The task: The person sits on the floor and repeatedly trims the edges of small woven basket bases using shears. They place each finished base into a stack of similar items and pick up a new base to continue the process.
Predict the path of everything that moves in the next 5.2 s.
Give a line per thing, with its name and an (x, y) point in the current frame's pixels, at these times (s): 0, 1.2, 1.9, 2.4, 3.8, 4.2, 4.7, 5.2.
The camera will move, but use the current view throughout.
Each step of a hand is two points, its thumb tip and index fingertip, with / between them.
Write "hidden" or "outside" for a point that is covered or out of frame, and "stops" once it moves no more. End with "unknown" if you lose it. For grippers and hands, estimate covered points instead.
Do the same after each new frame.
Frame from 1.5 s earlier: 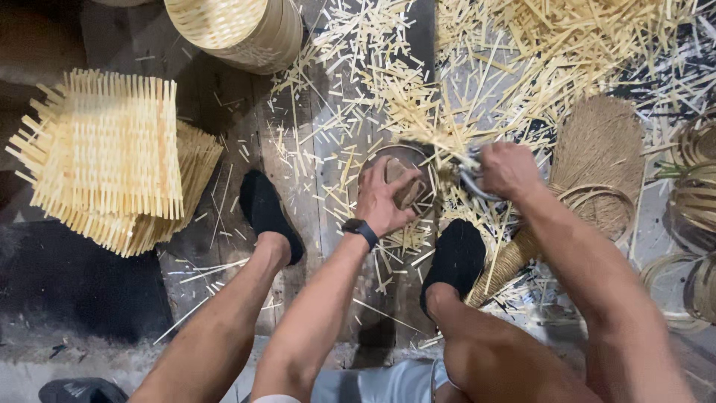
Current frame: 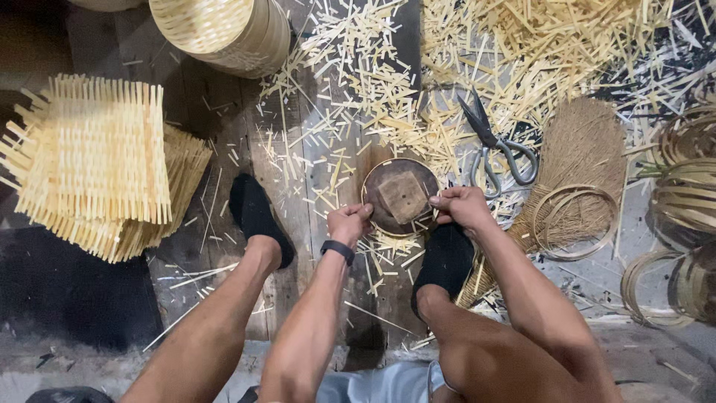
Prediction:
round wooden mold with block handle: (401, 196) (401, 195) (485, 175) (486, 174) (374, 191) hidden hidden hidden
round woven bamboo basket: (401, 199) (379, 191) (373, 151) outside outside stops
square woven bamboo mat: (110, 150) (110, 150) (110, 150) (110, 150) (63, 139) (382, 189) (375, 192) (374, 179)
left hand: (370, 206)/(369, 208) (363, 178)/(367, 180) (365, 202)/(377, 179) (218, 51)/(221, 37) (105, 160)/(89, 144) (366, 237)/(380, 216) (341, 198)/(334, 193) (339, 193)/(329, 184)
right hand: (430, 198)/(435, 200) (416, 195)/(424, 183) (473, 179)/(518, 156) (474, 180)/(519, 155) (432, 193)/(427, 194) (430, 179)/(424, 177) (412, 191)/(420, 181) (526, 186)/(543, 181)

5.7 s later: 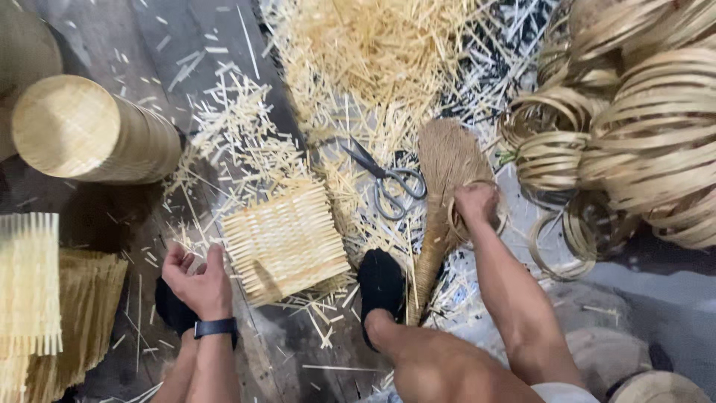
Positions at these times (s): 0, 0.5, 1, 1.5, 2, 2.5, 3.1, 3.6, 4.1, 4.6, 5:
thin bamboo hoop: (477, 209) (464, 223) (331, 359) (211, 242) (265, 264) (261, 250) (282, 243) (287, 234) (289, 233) (288, 236) (294, 235)
left hand: (216, 244)/(178, 245) (338, 234)/(331, 208) (210, 251)/(261, 297) (148, 246)/(183, 250) (191, 234)/(206, 254) (189, 236)/(203, 249) (247, 258)/(238, 252) (258, 252)/(249, 250) (259, 254)/(250, 249) (259, 213)/(256, 205) (265, 206)/(265, 204)
right hand: (456, 185)/(465, 191) (438, 188)/(440, 186) (263, 318)/(257, 301) (261, 196)/(267, 201) (287, 194)/(308, 221) (300, 215)/(300, 208) (315, 221)/(317, 208) (319, 214)/(322, 207) (321, 214)/(324, 207) (305, 262)/(314, 278) (306, 271)/(313, 281)

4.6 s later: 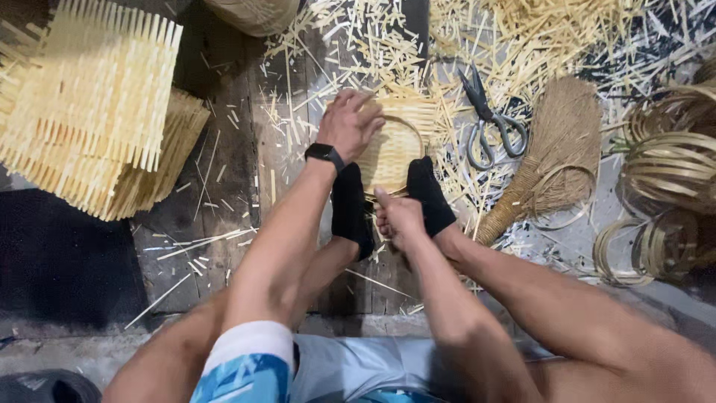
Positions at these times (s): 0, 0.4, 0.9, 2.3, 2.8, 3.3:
round wooden mold with block handle: hidden hidden hidden hidden (387, 164) (393, 138)
square woven bamboo mat: (387, 150) (391, 148) (382, 153) (391, 161) (391, 166) (386, 138)
left hand: (372, 121)/(371, 113) (377, 118)/(377, 115) (371, 120)/(368, 121) (382, 141)/(387, 128) (351, 189)/(353, 180) (326, 135)/(323, 124)
right hand: (384, 188)/(386, 206) (378, 197)/(379, 209) (389, 117)/(392, 125) (562, 133)/(573, 130) (384, 192)/(392, 138) (378, 152)/(374, 115)

